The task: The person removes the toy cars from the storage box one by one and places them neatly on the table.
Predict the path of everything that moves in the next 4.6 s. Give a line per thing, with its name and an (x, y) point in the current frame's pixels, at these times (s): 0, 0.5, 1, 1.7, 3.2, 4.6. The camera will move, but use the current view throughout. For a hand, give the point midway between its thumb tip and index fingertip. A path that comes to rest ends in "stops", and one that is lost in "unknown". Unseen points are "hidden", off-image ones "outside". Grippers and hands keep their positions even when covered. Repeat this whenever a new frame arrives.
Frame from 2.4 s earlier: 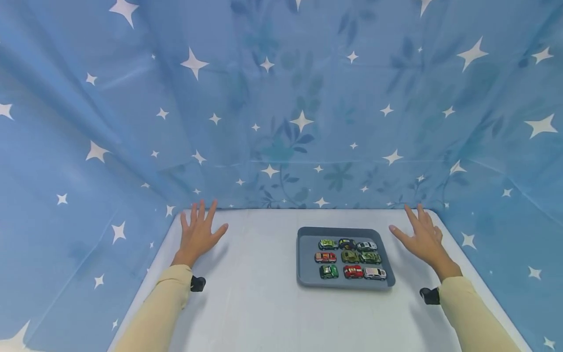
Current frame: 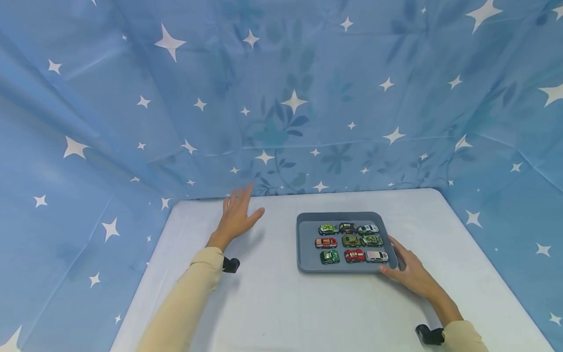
white and dark green toy car: (368, 229) (368, 229) (368, 229) (368, 229) (371, 232) (289, 209)
left hand: (263, 196) (302, 193) (341, 202) (374, 217) (378, 234) (297, 211)

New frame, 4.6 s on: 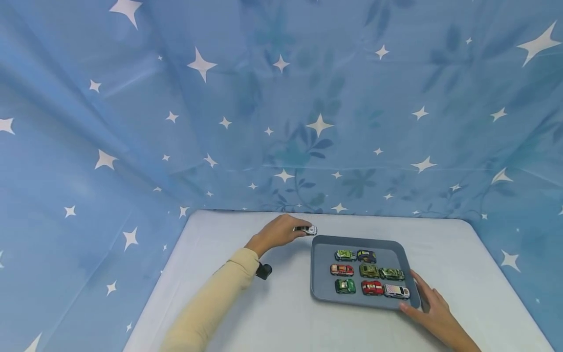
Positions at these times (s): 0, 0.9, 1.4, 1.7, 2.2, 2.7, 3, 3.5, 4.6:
white and dark green toy car: (306, 230) (290, 250) stops
left hand: (314, 232) (296, 252) (299, 252) (301, 250) (325, 232) (367, 232) (387, 242) (402, 255) (405, 277)

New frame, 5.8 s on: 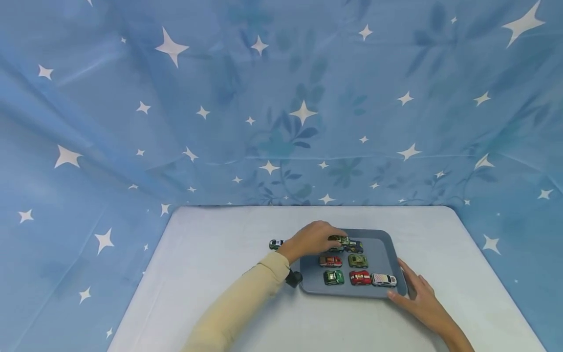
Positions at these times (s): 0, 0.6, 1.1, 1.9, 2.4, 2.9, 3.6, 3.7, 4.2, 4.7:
green camouflage toy car: (340, 241) (301, 240) (281, 252) (279, 261) stops
left hand: (349, 243) (309, 243) (290, 254) (287, 263) (287, 263) (289, 252) (319, 244) (326, 244) (364, 251) (389, 261)

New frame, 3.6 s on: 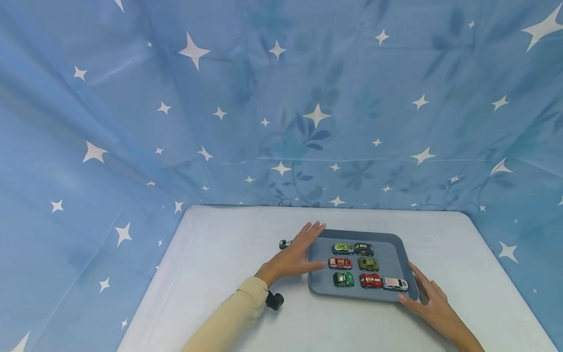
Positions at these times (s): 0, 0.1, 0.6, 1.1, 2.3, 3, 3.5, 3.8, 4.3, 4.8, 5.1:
white and pink toy car: (395, 284) (395, 284) (395, 284) (395, 284) (396, 285) (396, 285) (391, 277) (376, 265) (346, 251) (323, 253) (308, 255)
left hand: (329, 245) (337, 245) (375, 253) (400, 264) (404, 288) (402, 288) (399, 278) (383, 267) (355, 253) (331, 254) (315, 255)

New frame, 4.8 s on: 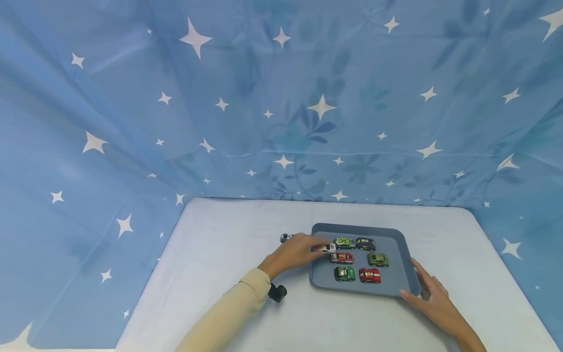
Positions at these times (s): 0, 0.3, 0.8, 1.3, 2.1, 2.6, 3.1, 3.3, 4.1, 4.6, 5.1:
white and pink toy car: (325, 248) (309, 249) (293, 260) (286, 269) (285, 276) stops
left hand: (333, 249) (317, 250) (300, 261) (292, 271) (294, 277) (294, 278) (297, 259) (299, 249) (345, 235) (371, 235) (381, 242)

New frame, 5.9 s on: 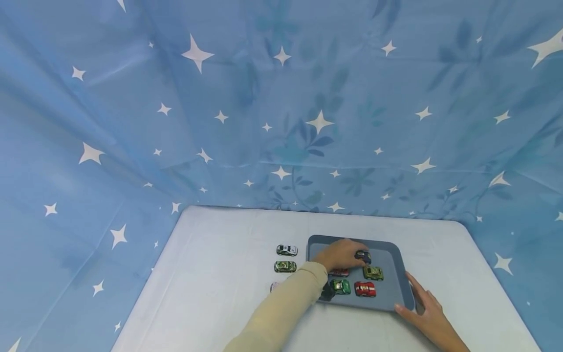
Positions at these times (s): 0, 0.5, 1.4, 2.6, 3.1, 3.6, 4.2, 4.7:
black toy car with yellow markings: (362, 256) (363, 257) (369, 252) (326, 233) (310, 231) (292, 233) (279, 235) (269, 238)
left hand: (373, 259) (372, 258) (378, 255) (334, 235) (318, 233) (300, 234) (286, 237) (276, 240)

